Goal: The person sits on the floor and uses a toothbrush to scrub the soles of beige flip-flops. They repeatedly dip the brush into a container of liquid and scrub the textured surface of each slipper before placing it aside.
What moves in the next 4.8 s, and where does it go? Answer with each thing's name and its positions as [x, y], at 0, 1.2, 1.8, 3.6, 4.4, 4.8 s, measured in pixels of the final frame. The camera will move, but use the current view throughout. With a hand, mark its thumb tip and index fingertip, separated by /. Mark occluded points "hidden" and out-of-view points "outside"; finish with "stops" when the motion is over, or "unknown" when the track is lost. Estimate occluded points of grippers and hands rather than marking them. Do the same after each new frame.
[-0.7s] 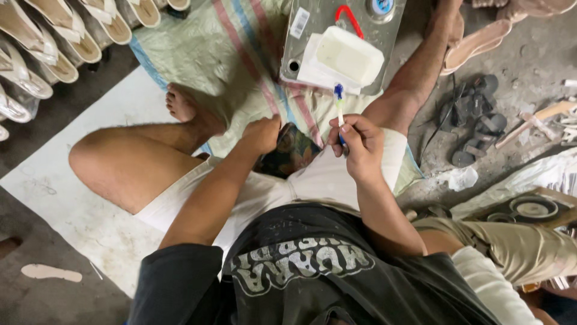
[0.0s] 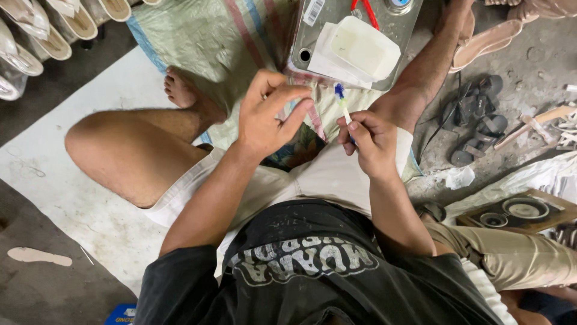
blue and white toothbrush: [346, 114] [353, 105] [377, 101] [294, 114] [382, 129] [352, 134]
beige flip-flop with white straps: hidden hidden hidden outside [385, 91] [306, 146]
left hand: [309, 105]/[304, 93] [308, 106]/[305, 103] [290, 124]/[291, 123] outside [289, 150]/[296, 143] [259, 149]/[280, 80]
right hand: [353, 123]/[342, 125] [360, 116]/[351, 116] [381, 111]/[373, 112] [282, 131]/[284, 127] [371, 161]/[373, 141] [351, 177]/[341, 170]

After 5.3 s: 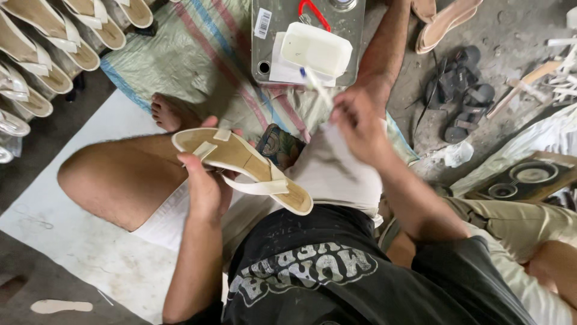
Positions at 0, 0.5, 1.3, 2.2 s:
blue and white toothbrush: [322, 92] [316, 115] [305, 153] [301, 145]
beige flip-flop with white straps: [242, 165] [255, 147] [261, 136] [256, 133]
left hand: [180, 156]/[215, 119] [259, 165]/[226, 123] [283, 164]/[253, 151] [283, 164]/[257, 152]
right hand: [333, 110]/[335, 100] [348, 66]/[342, 53] [317, 162]/[314, 151] [312, 150]/[312, 141]

